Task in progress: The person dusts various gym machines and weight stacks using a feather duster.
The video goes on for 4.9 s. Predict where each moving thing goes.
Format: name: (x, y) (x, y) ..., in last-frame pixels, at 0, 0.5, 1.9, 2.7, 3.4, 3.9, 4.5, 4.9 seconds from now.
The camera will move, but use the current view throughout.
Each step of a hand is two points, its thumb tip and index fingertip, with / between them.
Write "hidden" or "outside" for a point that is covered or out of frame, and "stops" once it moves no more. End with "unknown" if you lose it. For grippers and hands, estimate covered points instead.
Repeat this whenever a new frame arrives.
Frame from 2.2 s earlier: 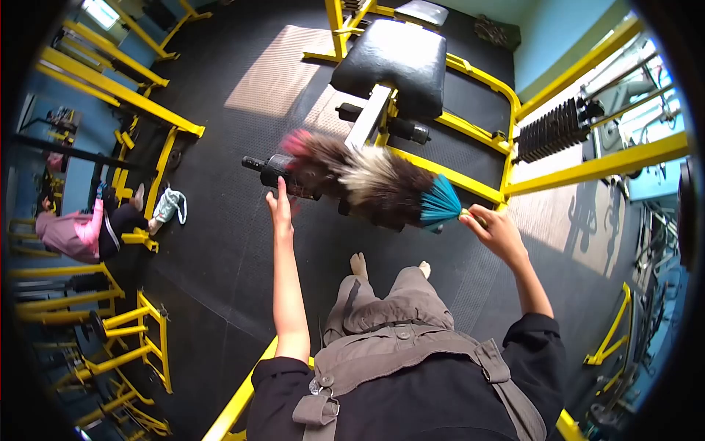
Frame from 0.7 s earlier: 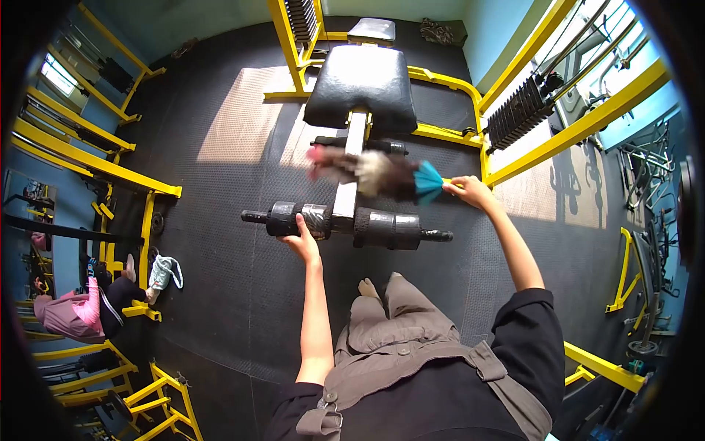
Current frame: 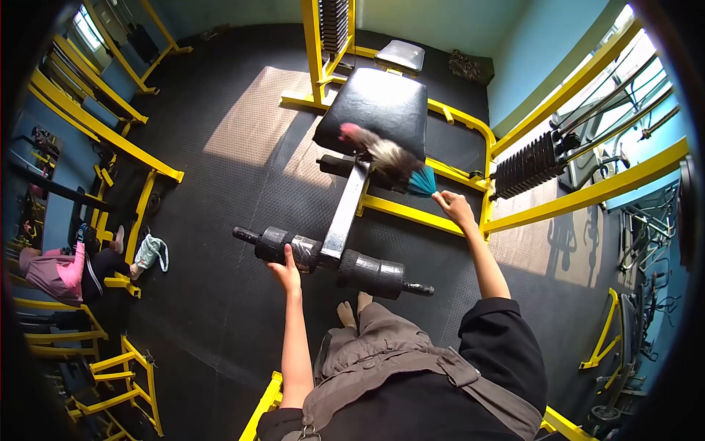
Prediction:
feather duster with teal collar: (389, 158) (396, 156) (337, 290) (408, 324) (404, 326) (456, 309) (390, 244) (372, 222)
left hand: (288, 244)/(265, 249) (288, 244)/(272, 249) (307, 268)/(300, 247) (309, 270)/(307, 253) (308, 268)/(306, 251) (346, 263)/(336, 246) (315, 254)/(298, 238) (260, 253)/(258, 232)
right hand: (435, 196)/(442, 198) (432, 188)/(439, 189) (359, 364)/(366, 366) (378, 383)/(372, 384) (380, 388)/(379, 388) (437, 374)/(436, 374) (460, 276)/(464, 274) (428, 263)/(442, 263)

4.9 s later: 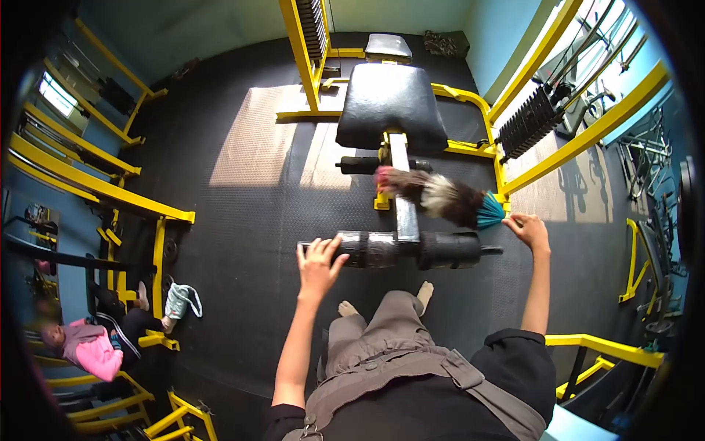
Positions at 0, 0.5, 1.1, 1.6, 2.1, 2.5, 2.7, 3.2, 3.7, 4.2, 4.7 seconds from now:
feather duster with teal collar: (443, 197) (408, 190) (381, 141) (366, 126) (366, 109) (392, 120) (380, 82) (380, 62) (371, 63) (356, 77) (358, 90)
left hand: (347, 257)/(339, 235) (326, 260)/(331, 234) (289, 239)/(309, 226) (296, 111)/(301, 114) (318, 85)/(329, 74) (327, 84)/(329, 80) (327, 84)/(332, 81) (326, 84)/(331, 83) (327, 81)/(330, 81) (327, 84)/(331, 83) (326, 87)/(331, 84)
right hand: (505, 218)/(512, 217) (440, 217)/(451, 228) (376, 187)/(377, 205) (335, 155)/(331, 165) (324, 122)/(317, 126) (349, 127)/(344, 133) (352, 99)/(345, 106) (369, 80)/(368, 90) (373, 84)/(374, 94) (357, 102)/(360, 109) (345, 116)/(345, 124)

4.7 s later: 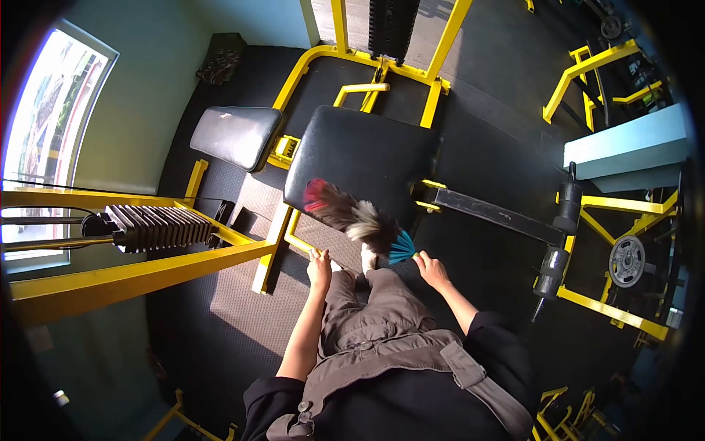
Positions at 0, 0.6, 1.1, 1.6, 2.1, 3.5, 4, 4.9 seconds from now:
feather duster with teal collar: (362, 222) (422, 231) (431, 172) (319, 152) (303, 238) (334, 103) (365, 92) (293, 143)
left hand: (328, 258)/(325, 251) (330, 260)/(326, 251) (329, 259)/(326, 251) (324, 254)/(322, 246) (320, 255)/(318, 252) (318, 249)/(315, 248) (317, 250)/(315, 248) (316, 251)/(308, 248)
right hand: (417, 257)/(421, 257) (431, 291)/(433, 291) (425, 222)/(419, 233) (355, 193)/(361, 198) (354, 253)/(363, 250) (371, 113)/(382, 115) (399, 117)/(408, 120) (331, 171)/(343, 174)

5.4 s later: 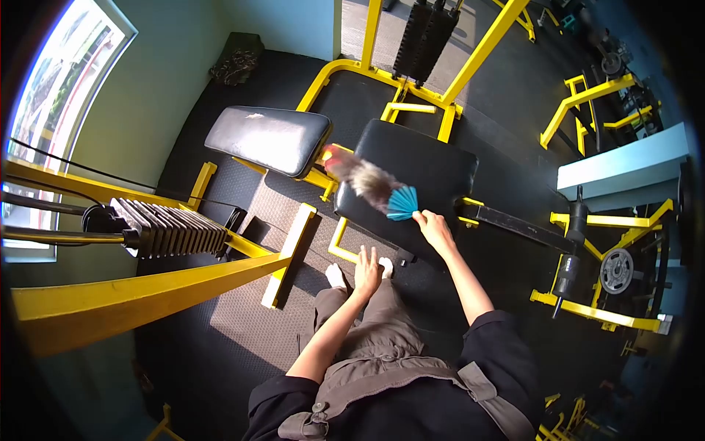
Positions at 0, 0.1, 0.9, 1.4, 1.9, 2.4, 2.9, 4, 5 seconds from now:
feather duster with teal collar: (371, 183) (395, 175) (462, 256) (436, 280) (414, 266) (426, 263) (428, 264) (421, 248) (427, 255)
left hand: (383, 266)/(372, 248) (389, 280)/(388, 264) (385, 274)/(390, 267) (391, 279)/(392, 270) (389, 274)/(384, 264) (388, 271)/(379, 264) (387, 270)/(379, 262) (387, 272)/(378, 273) (409, 266)/(398, 260)
right hand: (416, 212)/(423, 219) (421, 224)/(425, 232) (468, 308)/(465, 311) (448, 329)/(448, 326) (423, 298)/(419, 300) (429, 290)/(426, 292) (435, 297)/(436, 297) (443, 275)/(446, 274) (446, 285)/(449, 284)

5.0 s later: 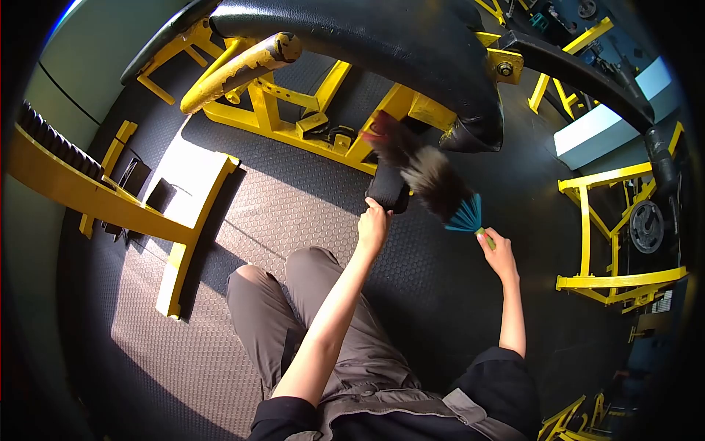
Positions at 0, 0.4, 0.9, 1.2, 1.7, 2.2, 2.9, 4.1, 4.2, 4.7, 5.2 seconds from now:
feather duster with teal collar: (427, 174) (427, 204) (439, 226) (448, 228) (425, 236) (432, 215) (423, 209) (401, 161) (426, 144) (437, 141) (453, 129)
left hand: (391, 211)/(366, 201) (391, 210)/(370, 204) (394, 211)/(361, 200) (401, 205)/(365, 186) (364, 195)/(393, 196) (361, 199)/(390, 209) (365, 194)/(360, 196) (377, 196)/(374, 200) (377, 193)/(372, 198) (376, 194)/(369, 194) (375, 196)/(367, 186)
right hand: (481, 235)/(484, 235) (461, 273)/(462, 274) (451, 298)/(446, 305) (459, 298)/(454, 304) (459, 304)/(458, 308) (462, 285)/(461, 289) (463, 275)/(462, 280) (456, 212)/(463, 216) (476, 206)/(481, 208) (499, 202)/(507, 199) (501, 207)/(504, 203)

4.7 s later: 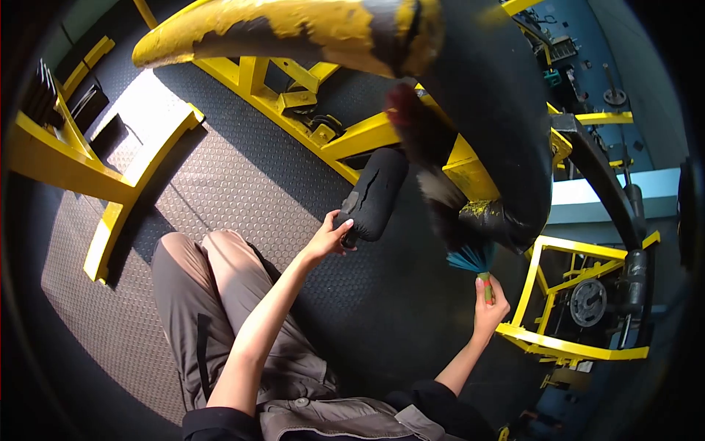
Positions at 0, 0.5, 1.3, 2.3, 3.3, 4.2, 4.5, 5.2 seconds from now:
feather duster with teal collar: (441, 187) (461, 179) (364, 185) (352, 163) (351, 182) (314, 198) (331, 206) (318, 217)
left hand: (351, 219)/(340, 211) (350, 222)/(341, 204) (359, 239)/(338, 205) (331, 213)/(336, 204) (343, 159)/(347, 139) (357, 132)/(361, 121) (363, 134)/(366, 126) (360, 136)/(367, 127)
right hand: (482, 279)/(490, 276) (480, 281)/(482, 275) (379, 265)/(355, 269) (336, 225)/(318, 226) (337, 250)/(319, 252) (300, 258)/(292, 263) (309, 267)/(304, 270) (306, 274)/(303, 281)

